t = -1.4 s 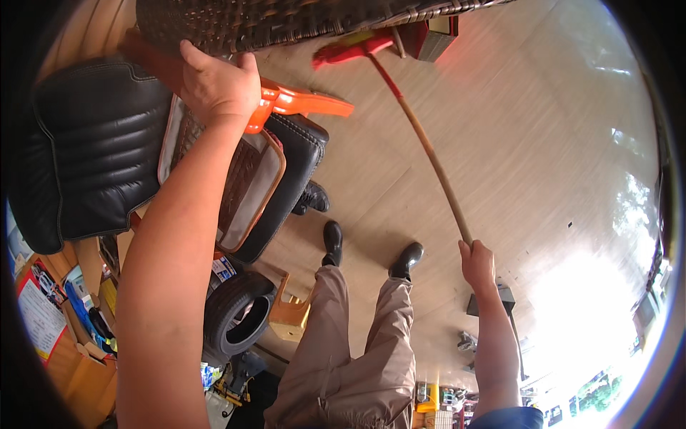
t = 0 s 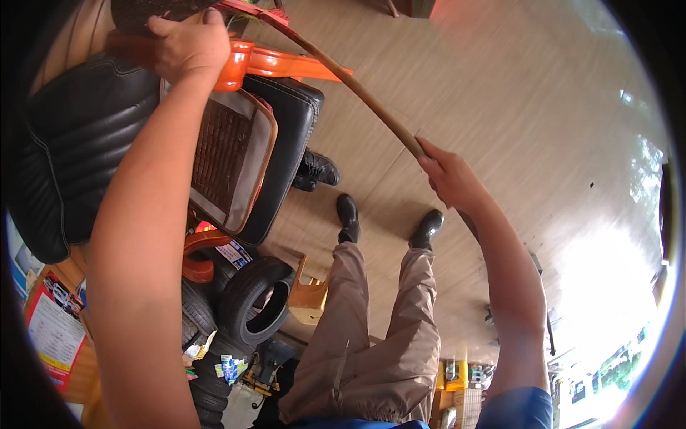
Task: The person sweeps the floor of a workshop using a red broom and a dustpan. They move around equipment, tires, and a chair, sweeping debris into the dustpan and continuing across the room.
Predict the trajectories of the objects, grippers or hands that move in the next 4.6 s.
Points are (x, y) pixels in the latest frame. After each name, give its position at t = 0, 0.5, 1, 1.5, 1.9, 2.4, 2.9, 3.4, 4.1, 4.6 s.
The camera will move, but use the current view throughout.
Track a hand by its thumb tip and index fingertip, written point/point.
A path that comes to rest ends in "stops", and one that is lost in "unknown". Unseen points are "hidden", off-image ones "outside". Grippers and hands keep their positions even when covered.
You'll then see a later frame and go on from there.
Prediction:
red broom with wooden handle: (348, 82) (399, 76) (411, 144) (422, 147) (477, 166) (477, 190) (423, 182) (555, 120) (557, 90) (575, 79)
red gift bag with box inside: (420, 8) (420, 8) (420, 8) (420, 8) (420, 8) (420, 8) (420, 8) (420, 8) outside outside
left hand: (214, 7)/(148, 23) (214, 4)/(157, 13) (202, 12)/(141, 24) (205, 7)/(147, 19) (210, 7)/(151, 18) (209, 9)/(144, 23) (211, 14)/(152, 29) (204, 47)/(153, 45) outside outside
right hand: (425, 161)/(420, 143) (459, 178)/(463, 148) (455, 304)/(465, 276) (448, 288)/(462, 262) (494, 325)/(509, 298) (494, 337)/(510, 311) (492, 295)/(496, 268) (580, 282)/(589, 257) (605, 187)/(603, 192) (651, 162)/(655, 169)

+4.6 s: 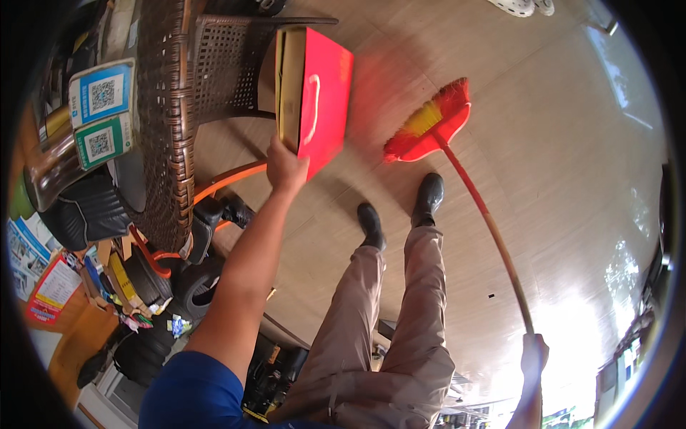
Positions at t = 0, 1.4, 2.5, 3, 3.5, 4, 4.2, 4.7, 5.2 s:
red broom with wooden handle: (488, 217) (483, 219) (461, 136) (411, 51) (451, 69) (456, 94) (477, 111) (488, 150) (476, 73)
red gift bag with box inside: (314, 99) (317, 278) (318, 211) (308, 84) (290, 75) stops
left hand: (304, 150)/(282, 136) (307, 323)/(287, 306) (304, 253)/(284, 234) (287, 138)/(264, 118) (301, 221)/(272, 190) (182, 190)/(158, 154) (184, 185)/(160, 154) (193, 179)/(169, 150) (196, 164)/(169, 134)
right hand: (527, 338)/(530, 344) (505, 339)/(508, 349) (491, 292)/(500, 277) (448, 125)/(454, 103) (511, 171)/(514, 137) (501, 240)/(514, 209) (505, 282)/(521, 252) (504, 298)/(520, 272) (508, 209)/(519, 186)

